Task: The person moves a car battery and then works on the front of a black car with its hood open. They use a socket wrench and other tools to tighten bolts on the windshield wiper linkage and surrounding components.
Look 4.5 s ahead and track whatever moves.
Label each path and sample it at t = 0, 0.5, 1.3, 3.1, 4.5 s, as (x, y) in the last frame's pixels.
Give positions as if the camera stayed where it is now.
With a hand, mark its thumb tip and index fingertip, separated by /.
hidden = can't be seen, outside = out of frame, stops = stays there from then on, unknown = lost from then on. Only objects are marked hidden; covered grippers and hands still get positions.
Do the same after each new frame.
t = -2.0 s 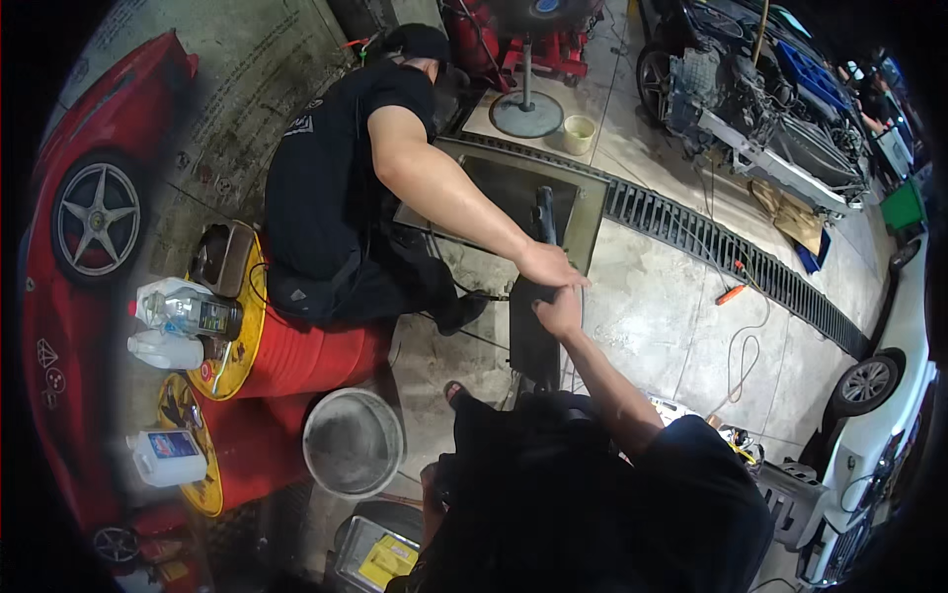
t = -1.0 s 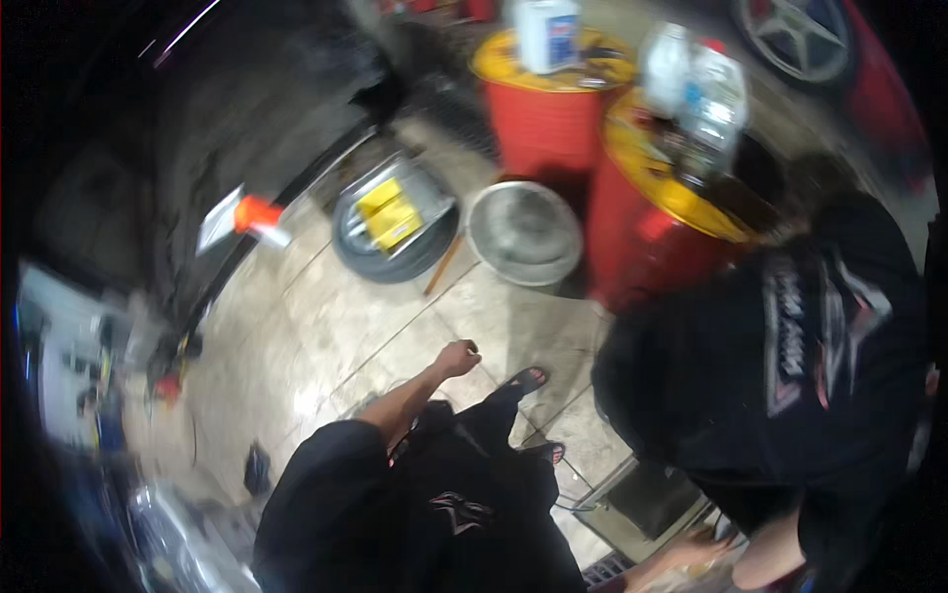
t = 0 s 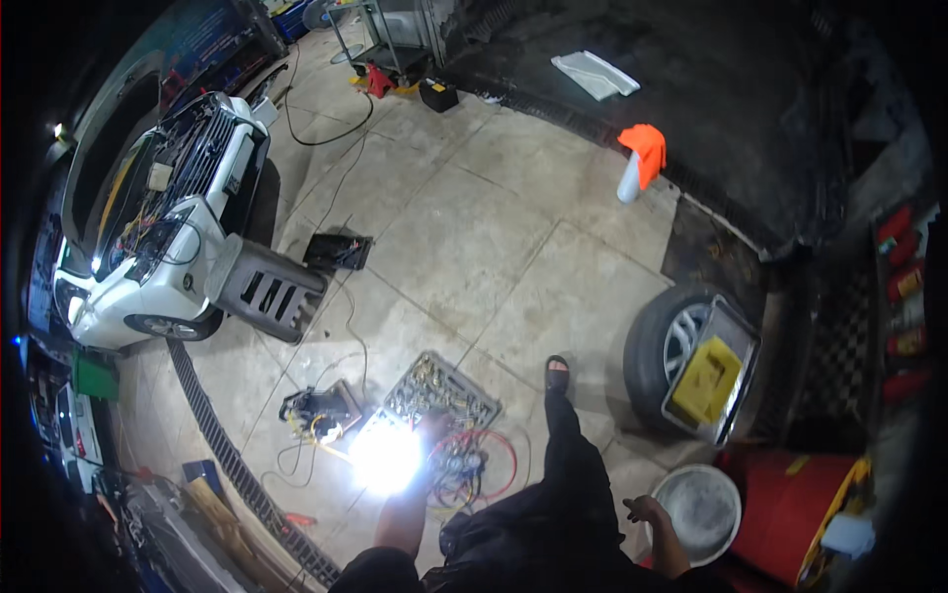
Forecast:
left hand: (447, 418)/(445, 413) (427, 416)/(431, 424) (351, 164)/(352, 170) (410, 30)/(410, 32) (435, 69)/(436, 71)
right hand: (621, 498)/(627, 513) (545, 185)/(548, 187) (470, 160)/(473, 167) (391, 90)/(389, 94) (441, 69)/(440, 75)

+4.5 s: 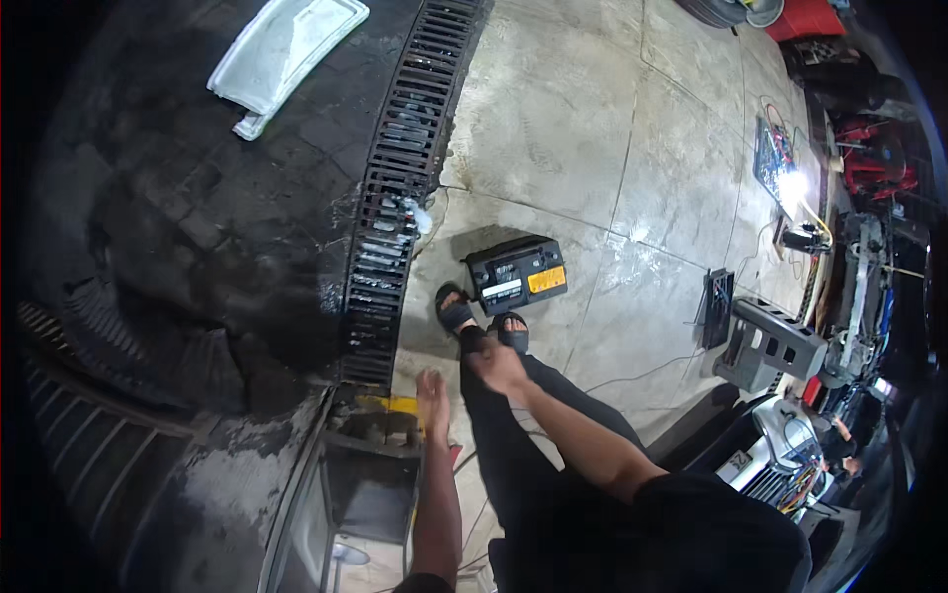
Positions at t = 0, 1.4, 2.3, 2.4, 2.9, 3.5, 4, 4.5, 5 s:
black car battery with yellow label: (517, 276) (683, 154) (734, 88) (735, 85) (747, 63) (756, 44) stops
left hand: (438, 382)/(430, 378) (666, 152)/(634, 134) (726, 84)/(706, 65) (728, 80)/(708, 61) (739, 58)/(724, 43) (750, 40)/(738, 26) (747, 39)/(737, 23) (748, 37)/(737, 25) (750, 41)/(737, 31)
right hand: (472, 356)/(478, 350) (698, 159)/(691, 181) (744, 97)/(741, 116) (746, 92)/(743, 110) (752, 66)/(751, 83) (761, 52)/(760, 67) (758, 49)/(759, 62) stops

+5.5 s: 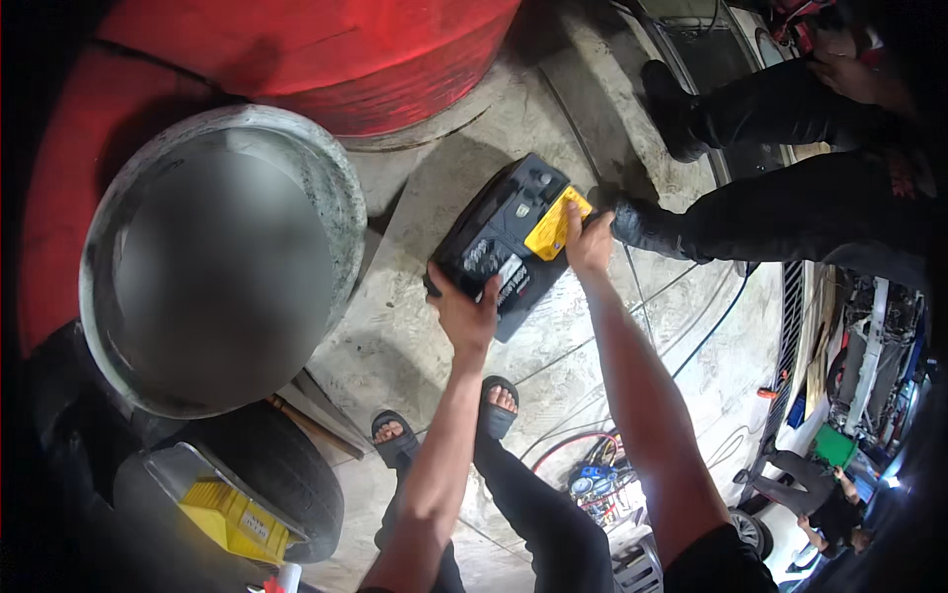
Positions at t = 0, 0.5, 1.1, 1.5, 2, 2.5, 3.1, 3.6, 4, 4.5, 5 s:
black car battery with yellow label: (512, 242) (564, 151) (586, 77) (620, 55) (800, 61) (800, 61) (800, 61) (800, 61) (800, 61) (800, 61) hidden
left hand: (497, 281)/(427, 261) (516, 188)/(441, 165) (568, 115)/(489, 107) (561, 100)/(484, 91) (518, 191)/(479, 161) (420, 514)/(414, 495) (324, 509)/(301, 476) (343, 391)/(327, 356) (297, 354)/(289, 334) (270, 443)/(273, 411) (211, 441)/(216, 440)
right hand: (567, 203)/(599, 214) (589, 144)/(613, 158) (621, 75)/(638, 86) (615, 95)/(657, 92) (487, 546)/(522, 521) (457, 525)/(482, 503) (531, 549)/(523, 525) (546, 558)/(545, 551) outside/(559, 583) (567, 581)/(550, 576) outside/(556, 585)

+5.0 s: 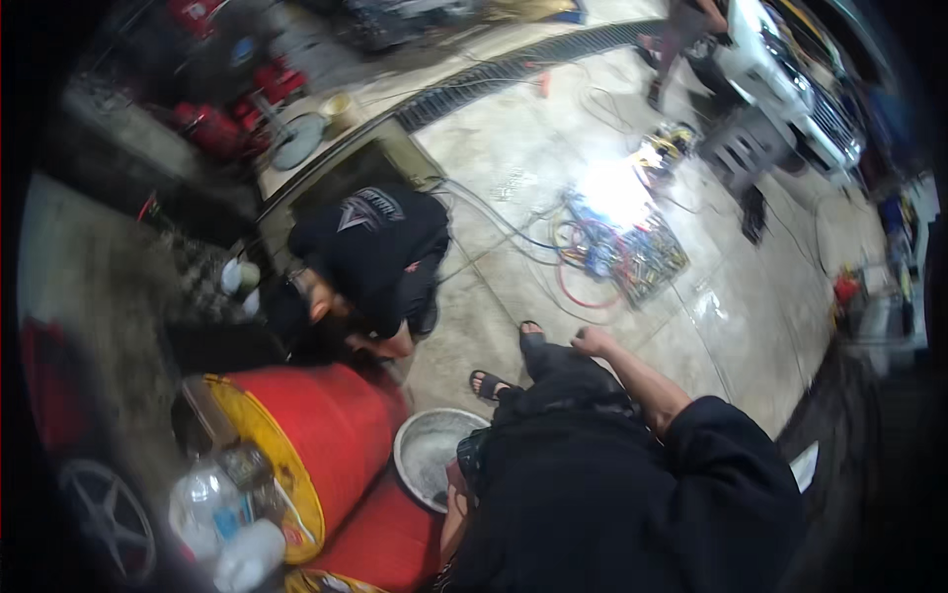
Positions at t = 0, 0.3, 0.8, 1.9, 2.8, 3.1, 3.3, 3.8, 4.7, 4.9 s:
left hand: (461, 455)/(467, 457) (428, 396)/(429, 398) (469, 351)/(465, 355) (457, 222)/(469, 230) (474, 213)/(483, 226) (467, 177)/(469, 186) (473, 145)/(470, 153) (512, 70)/(505, 77) (578, 10)/(577, 14) (584, 15)/(578, 19)
right hand: (574, 342)/(581, 345) (601, 355)/(610, 362) (618, 297)/(616, 299) (560, 177)/(567, 181) (584, 171)/(577, 191) (587, 186)/(588, 196) (582, 180)/(585, 192) (614, 126)/(608, 137) (648, 96)/(650, 104) (663, 85)/(664, 89)

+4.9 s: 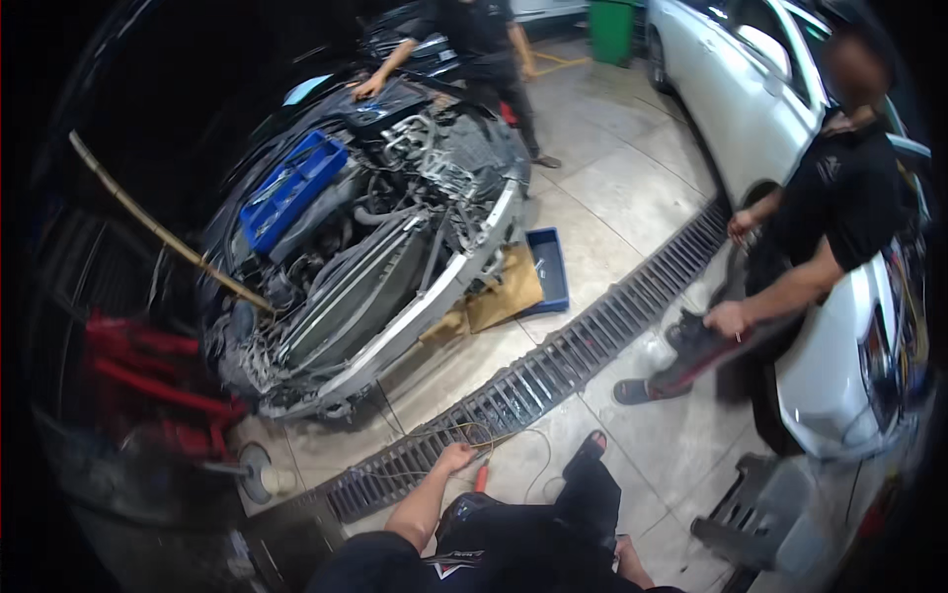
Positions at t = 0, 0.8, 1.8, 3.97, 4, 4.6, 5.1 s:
flat slotted metal puller bar: hidden hidden hidden (356, 90) (356, 90) (378, 79) (385, 68)
left hand: (479, 452)/(471, 455) (518, 370)/(517, 378) (550, 162)/(545, 168) (356, 107)/(349, 106) (357, 105)/(351, 105) (376, 87)/(375, 91) (387, 75)/(382, 82)
right hand: (610, 534)/(610, 539) (610, 288)/(609, 296) (605, 166)/(605, 172) (474, 115)/(476, 116) (468, 113)/(470, 113) (399, 72)/(394, 74) (381, 73)/(381, 76)

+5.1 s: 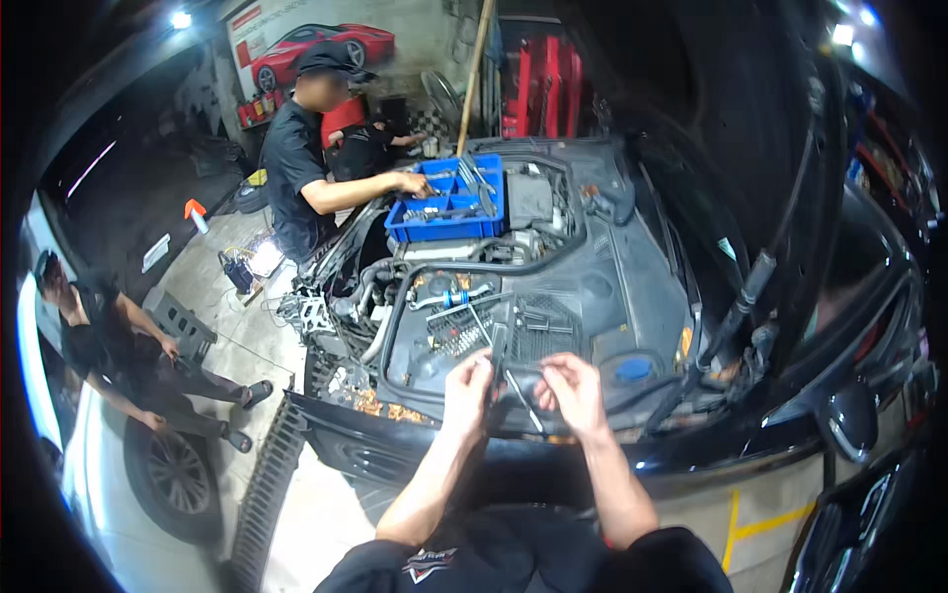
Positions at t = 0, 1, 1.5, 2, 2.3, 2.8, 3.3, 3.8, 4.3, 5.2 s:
flat slotted metal puller bar: (496, 356) (468, 375) (456, 371) (447, 354) (450, 354) (453, 356) (432, 354) (452, 338) (466, 343) (508, 372)
dark metal puller leg: (539, 316) (539, 316) (536, 315) (564, 306) (548, 322) (575, 311) (539, 305) (535, 328) (545, 372) (548, 374)
dark metal puller leg: (542, 328) (542, 328) (542, 328) (542, 328) (542, 328) (542, 328) (540, 313) (554, 331) (577, 364) (574, 371)
left hand: (487, 359)/(500, 351) (477, 394)/(468, 370) (461, 389)/(452, 368) (452, 369)/(449, 371) (447, 372)/(443, 373) (453, 373)/(450, 378) (439, 370)/(438, 371) (452, 354)/(455, 350) (443, 340)/(477, 341) (488, 383)/(498, 365)
right hand: (546, 371)/(541, 366) (561, 343)/(566, 325) (550, 324)/(553, 317) (585, 308)/(576, 315) (568, 338)/(550, 325) (573, 323)/(575, 309) (543, 322)/(556, 311) (559, 313)/(549, 333) (559, 366)/(537, 374) (549, 374)/(532, 355)

